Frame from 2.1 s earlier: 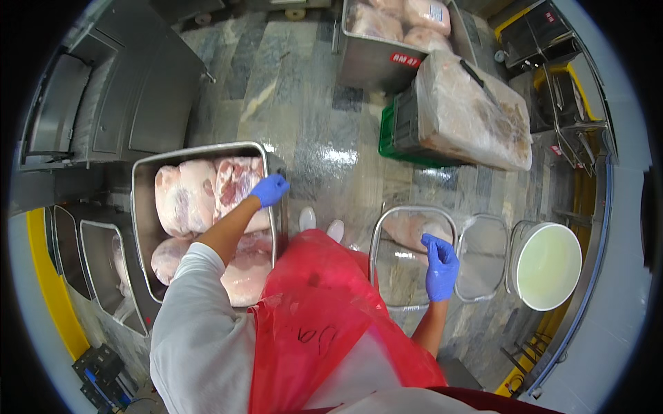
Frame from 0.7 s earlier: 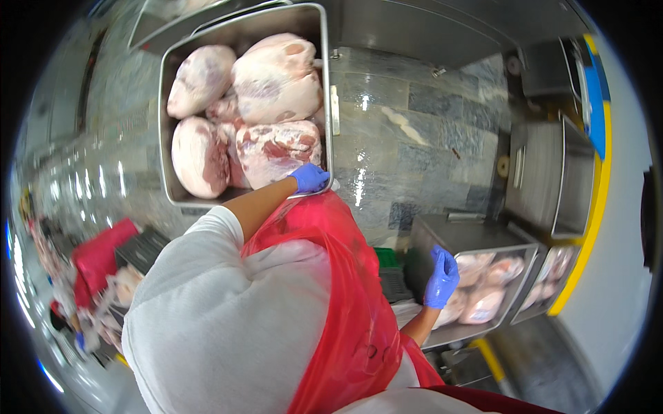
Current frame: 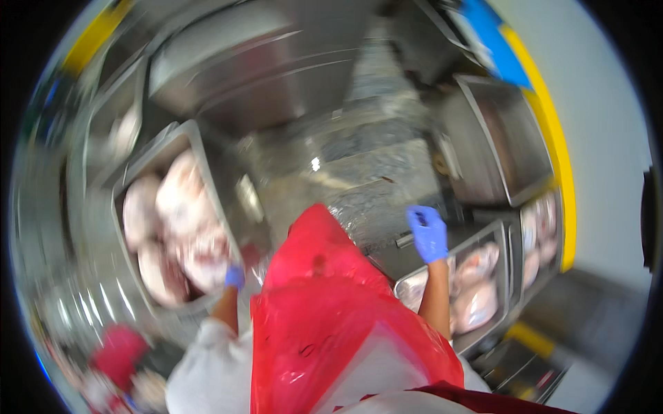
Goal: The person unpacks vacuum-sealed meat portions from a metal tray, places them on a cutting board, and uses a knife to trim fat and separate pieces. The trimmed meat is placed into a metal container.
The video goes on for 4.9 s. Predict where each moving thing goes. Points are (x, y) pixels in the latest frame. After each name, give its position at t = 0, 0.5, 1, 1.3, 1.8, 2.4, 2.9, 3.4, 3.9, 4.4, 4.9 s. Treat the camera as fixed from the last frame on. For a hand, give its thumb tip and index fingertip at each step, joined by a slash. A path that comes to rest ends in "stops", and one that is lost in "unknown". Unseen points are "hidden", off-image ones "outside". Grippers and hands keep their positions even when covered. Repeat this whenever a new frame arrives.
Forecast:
steel meat cart with unwrapped pork legs: (181, 219) (220, 259) (272, 301) (301, 321) stops
large raw pork leg: (477, 264) (477, 264) (477, 264) (477, 264) (477, 264) (477, 264) (488, 247) (492, 250) (475, 243) (475, 242) (506, 259)
clear plastic meat wrapping: (477, 264) (477, 264) (477, 264) (477, 264) (477, 264) (477, 264) (488, 247) (492, 250) (475, 243) (475, 242) (506, 260)
left hand: (243, 268)/(241, 268) (282, 164)/(276, 165) (445, 243)/(449, 239) (443, 257)/(449, 251) (434, 245)/(436, 241) (428, 275)/(426, 266) (470, 234)/(476, 240) (459, 235)/(464, 243) (473, 242)/(480, 243) (478, 239)/(478, 235) (495, 247)/(494, 245)
right hand: (409, 215)/(412, 210) (419, 260)/(420, 262) (390, 318)/(385, 321) (380, 311)/(373, 314) (384, 279)/(375, 280) (385, 274)/(376, 277) (385, 275)/(376, 278) (393, 267)/(384, 271) (381, 264)/(370, 268) (374, 267)/(364, 271) (395, 273)/(382, 278)

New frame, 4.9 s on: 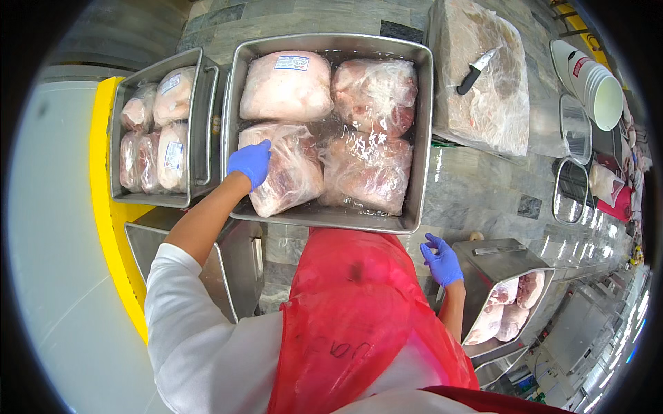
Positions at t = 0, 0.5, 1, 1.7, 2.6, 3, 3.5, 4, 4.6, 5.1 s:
large raw pork leg: (282, 168) (281, 168) (282, 163) (278, 173) (284, 183) (315, 165) (300, 164) (303, 175) (300, 171) (287, 163)
clear plastic meat wrapping: (282, 166) (278, 161) (282, 161) (296, 166) (265, 206) (323, 175) (300, 164) (303, 175) (298, 176) (264, 163)
left hand: (268, 154)/(264, 151) (244, 110)/(239, 110) (297, 131)/(292, 132) (369, 176)/(366, 175) (181, 228)/(194, 240) (316, 191)/(317, 190) (293, 156)/(299, 165) (313, 116)/(311, 121) (281, 161)/(285, 167) (214, 130)/(217, 136)
right hand: (421, 247)/(428, 236) (416, 236)/(421, 225) (423, 246)/(426, 236) (389, 204)/(394, 175) (302, 176)/(307, 161) (362, 176)/(375, 175) (269, 208)/(269, 203) (287, 170)/(296, 167) (255, 260)/(271, 257) (215, 230)/(220, 211)

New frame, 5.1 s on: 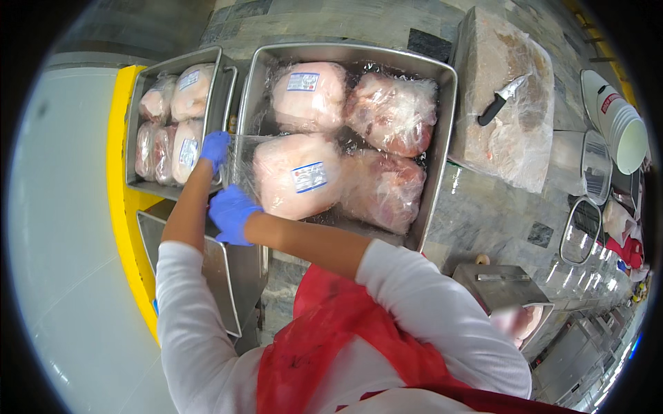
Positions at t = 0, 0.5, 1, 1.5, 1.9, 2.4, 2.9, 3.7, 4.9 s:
large raw pork leg: (297, 175) (298, 172) (295, 184) (300, 179) (304, 185) (351, 190) (384, 195) (395, 230) (374, 187)
clear plastic meat wrapping: (275, 173) (304, 173) (297, 197) (304, 187) (311, 193) (351, 190) (386, 205) (405, 231) (409, 200)
left hand: (228, 132)/(231, 138) (357, 180)/(356, 179) (273, 240)/(271, 237) (317, 214)/(311, 205) (329, 221)/(327, 223) (356, 213)/(365, 209) (383, 220)/(378, 212) (445, 239)/(463, 228) (371, 232)/(361, 227)
right hand: (220, 237)/(226, 219) (406, 243)/(412, 230) (337, 215)/(328, 184) (329, 194)/(339, 193) (320, 227)/(333, 229) (345, 218)/(355, 221) (408, 240)/(411, 247) (423, 212)/(444, 182) (462, 230)/(461, 242)

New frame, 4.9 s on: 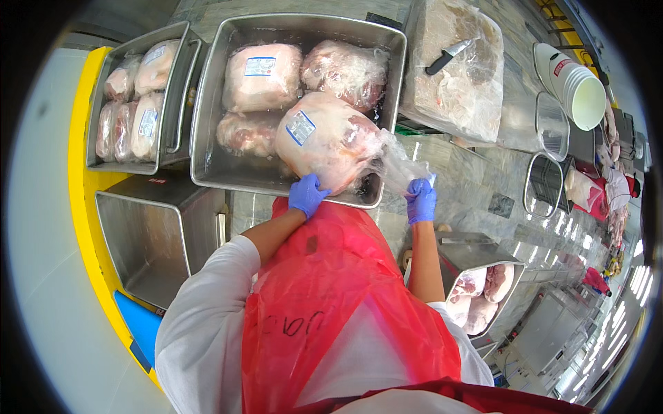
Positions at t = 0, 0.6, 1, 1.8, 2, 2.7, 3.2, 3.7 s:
large raw pork leg: (327, 142) (329, 143) (345, 154) (331, 141) (331, 142) (319, 153) (314, 143) (322, 136)
clear plastic meat wrapping: (363, 153) (365, 156) (375, 147) (360, 151) (361, 151) (311, 122) (363, 89) (427, 172)
left hand: (327, 190)/(316, 186) (323, 184)/(320, 193) (352, 85)/(339, 107) (340, 200)/(337, 198) (354, 198)/(343, 198) (317, 179)/(300, 172) (329, 173)/(324, 170) (344, 158)/(344, 159)
right hand: (420, 178)/(420, 189) (427, 177)/(424, 189) (419, 159)/(409, 164) (416, 158)/(404, 164) (417, 159)/(406, 162) (298, 45)/(289, 33) (470, 9)/(465, 5) (546, 184)/(537, 187)

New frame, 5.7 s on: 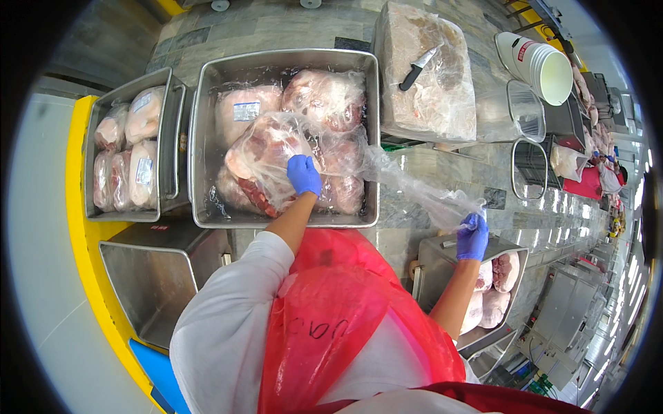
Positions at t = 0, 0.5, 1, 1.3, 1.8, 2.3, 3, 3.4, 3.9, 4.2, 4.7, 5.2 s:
large raw pork leg: (269, 160) (275, 158) (262, 171) (251, 169) (258, 174) (291, 171) (290, 190) (334, 200) (333, 204) (329, 201) (331, 199) (321, 197)
clear plastic meat wrapping: (373, 166) (376, 168) (338, 165) (334, 162) (334, 184) (305, 176) (291, 208) (334, 216) (331, 211) (326, 209) (328, 206) (299, 216)
left hand: (311, 156)/(308, 160) (315, 170)/(309, 184) (210, 149)/(200, 158) (216, 160)/(208, 166) (292, 182)/(290, 188) (337, 209)/(334, 211) (263, 256)/(254, 258) (284, 222)/(271, 215) (277, 200)/(275, 198) (267, 191)/(264, 190) (286, 192)/(277, 194) (230, 241)/(228, 247)
right hand: (477, 213)/(478, 211) (473, 219)/(474, 215) (458, 183)/(449, 192) (447, 183)/(438, 192) (416, 180)/(413, 188) (338, 161)/(309, 154) (346, 210)/(351, 202) (380, 247)/(387, 242) (375, 251)/(379, 245) (369, 250)/(375, 243) (372, 236)/(377, 234) (358, 240)/(365, 239)

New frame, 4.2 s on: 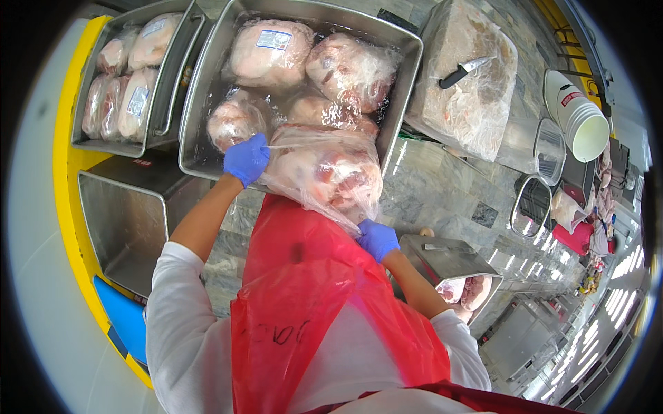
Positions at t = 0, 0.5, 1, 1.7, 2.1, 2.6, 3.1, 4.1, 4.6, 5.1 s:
large raw pork leg: (326, 176) (329, 174) (318, 167) (311, 162) (308, 153) (297, 160) (273, 119) (275, 162) (294, 136) (288, 141)
clear plastic meat wrapping: (321, 184) (324, 181) (290, 181) (297, 170) (358, 164) (330, 159) (319, 161) (500, 160) (486, 223) (440, 210)
left hand: (263, 149)/(260, 147) (283, 157)/(273, 156) (213, 191)/(209, 197) (293, 133)/(285, 125) (411, 112)/(405, 123) (293, 201)/(296, 177) (276, 160)/(267, 152) (310, 68)/(310, 63) (361, 202)/(360, 175) (288, 185)/(274, 182)
right hand: (354, 237)/(361, 231) (360, 223)/(365, 221) (345, 223)/(351, 223) (330, 218)/(337, 216) (330, 217)/(337, 213) (325, 209)/(332, 206) (323, 195)/(332, 192) (620, 262)/(616, 240) (610, 310)/(612, 299) (560, 298)/(562, 292)

